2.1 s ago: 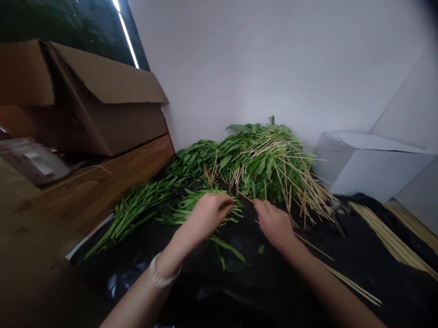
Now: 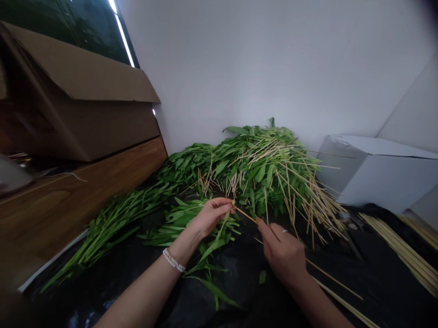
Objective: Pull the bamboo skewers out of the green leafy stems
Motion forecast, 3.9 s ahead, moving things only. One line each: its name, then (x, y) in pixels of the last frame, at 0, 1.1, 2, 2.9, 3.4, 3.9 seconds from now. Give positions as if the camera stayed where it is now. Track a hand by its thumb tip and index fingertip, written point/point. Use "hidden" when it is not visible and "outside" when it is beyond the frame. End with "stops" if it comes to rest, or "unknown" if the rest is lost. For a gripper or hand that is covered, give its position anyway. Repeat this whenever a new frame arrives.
bamboo skewer: (287, 244) (290, 248) (291, 247) (290, 249) (289, 250) (289, 255)

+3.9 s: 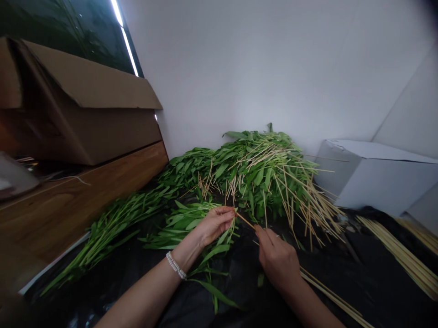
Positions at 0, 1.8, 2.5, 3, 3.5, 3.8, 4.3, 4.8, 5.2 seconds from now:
bamboo skewer: (286, 256) (298, 244) (296, 250) (291, 250) (286, 250) stops
green leafy stem: (221, 246) (251, 244) (249, 244) (244, 247) (240, 249) stops
green leafy stem: hidden hidden hidden (199, 228) (214, 234) stops
right hand: (262, 237)/(255, 226) (275, 223)/(273, 216) (269, 226)/(267, 219) (265, 229)/(261, 221) (261, 232)/(255, 223) stops

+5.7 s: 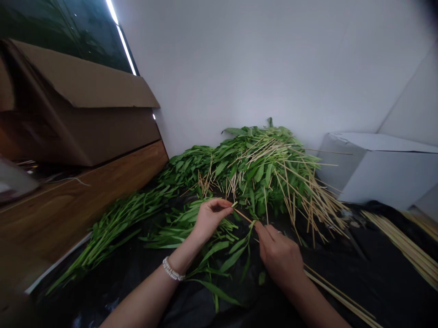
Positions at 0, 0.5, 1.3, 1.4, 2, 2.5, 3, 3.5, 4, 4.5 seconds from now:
bamboo skewer: (287, 251) (284, 252) (281, 254) (278, 252) (291, 238) (289, 242) (289, 245) (287, 245) stops
green leafy stem: (240, 248) (240, 249) (238, 251) (236, 251) (274, 253) (252, 253) (246, 252) (244, 251) stops
green leafy stem: (217, 233) (216, 234) (216, 237) (220, 241) (250, 256) (225, 250) (223, 247) (222, 246) stops
green leafy stem: hidden hidden hidden hidden hidden hidden hidden (205, 221) (213, 225) (215, 229)
left hand: (235, 209)/(229, 205) (235, 209)/(230, 203) (238, 217)/(236, 216) (241, 221)/(240, 221) (218, 207)/(219, 208) (213, 209)/(223, 207) (227, 214)/(229, 213) (216, 193)/(218, 190) (229, 204)/(232, 199) (234, 212)/(233, 205)
right hand: (262, 232)/(256, 222) (259, 233)/(253, 223) (256, 235)/(250, 225) (254, 235)/(249, 225) (272, 228)/(268, 222) (267, 226)/(264, 223) (264, 227)/(262, 225) (262, 227)/(260, 225) (262, 230)/(255, 223) (261, 231)/(256, 221)

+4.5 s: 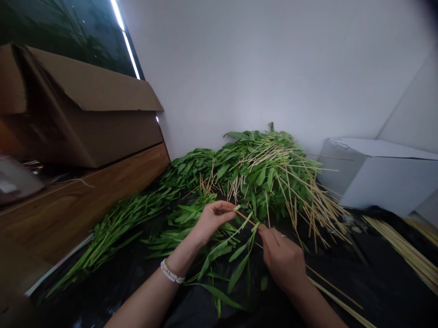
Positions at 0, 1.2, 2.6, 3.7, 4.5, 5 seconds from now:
bamboo skewer: (289, 252) (289, 252) (284, 256) (315, 243) (290, 249) (290, 251)
green leafy stem: (246, 256) (245, 256) (242, 259) (269, 243) (249, 251) (248, 251)
green leafy stem: (222, 248) (222, 248) (220, 252) (242, 236) (222, 245) (223, 245)
green leafy stem: (218, 232) (217, 232) (219, 238) (252, 235) (229, 240) (229, 241)
left hand: (238, 215)/(236, 209) (236, 211)/(233, 206) (241, 223)/(236, 220) (230, 215)/(233, 216) (234, 210)/(237, 205) (235, 210)/(235, 206)
right hand: (264, 234)/(258, 225) (265, 235)/(259, 225) (261, 240)/(254, 230) (293, 221)/(291, 214) (267, 235)/(259, 226) (266, 237)/(258, 225)

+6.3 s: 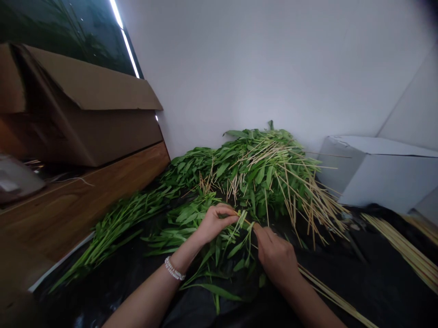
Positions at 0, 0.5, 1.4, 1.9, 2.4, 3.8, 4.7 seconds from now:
bamboo skewer: (282, 252) (320, 240) (296, 244) (290, 245) (288, 247) (285, 249) (261, 220)
green leafy stem: (244, 250) (286, 245) (252, 248) (247, 250) (246, 250) (245, 250) (208, 224)
green leafy stem: (220, 245) (258, 238) (233, 243) (228, 247) (228, 248) (227, 249) (203, 225)
green leafy stem: (227, 241) (272, 234) (236, 239) (230, 242) (229, 242) (228, 244) (202, 222)
green leafy stem: (221, 237) (258, 224) (230, 237) (225, 242) (225, 243) (223, 246) (200, 222)
green leafy stem: hidden hidden (212, 228) (215, 237) (215, 239) (217, 243) (197, 220)
left hand: (240, 218)/(240, 217) (234, 219)/(235, 221) (228, 202)/(229, 201) (233, 206)/(236, 207) (234, 207)/(238, 211) (240, 220)/(238, 220) (207, 188)/(210, 189)
right hand: (261, 234)/(253, 225) (300, 217)/(298, 210) (272, 227)/(266, 219) (266, 232)/(258, 223) (266, 233)/(257, 223) (263, 236)/(255, 227) (269, 226)/(262, 222)

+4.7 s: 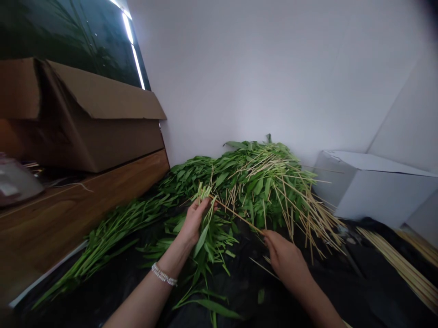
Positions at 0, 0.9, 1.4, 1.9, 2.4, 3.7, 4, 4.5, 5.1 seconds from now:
black smartphone: hidden hidden (385, 280) (385, 280) (390, 271) (411, 233) (393, 254) outside outside
small bunch of bare bamboo skewers: (276, 275) (276, 275) (276, 275) (276, 275) (276, 275) (276, 275) (276, 275) (276, 275) (328, 279)
left hand: (207, 198)/(210, 199) (217, 203)/(232, 212) (222, 202)/(234, 212) (225, 204)/(235, 214) (228, 209)/(237, 219) (233, 215)/(238, 224) stops
right hand: (268, 239)/(261, 234) (256, 176)/(254, 181) (377, 318)/(360, 301) outside (370, 272)/(384, 246) (371, 232)/(380, 200) (376, 263)/(376, 225) (356, 307)/(346, 287) (334, 283)/(326, 286)

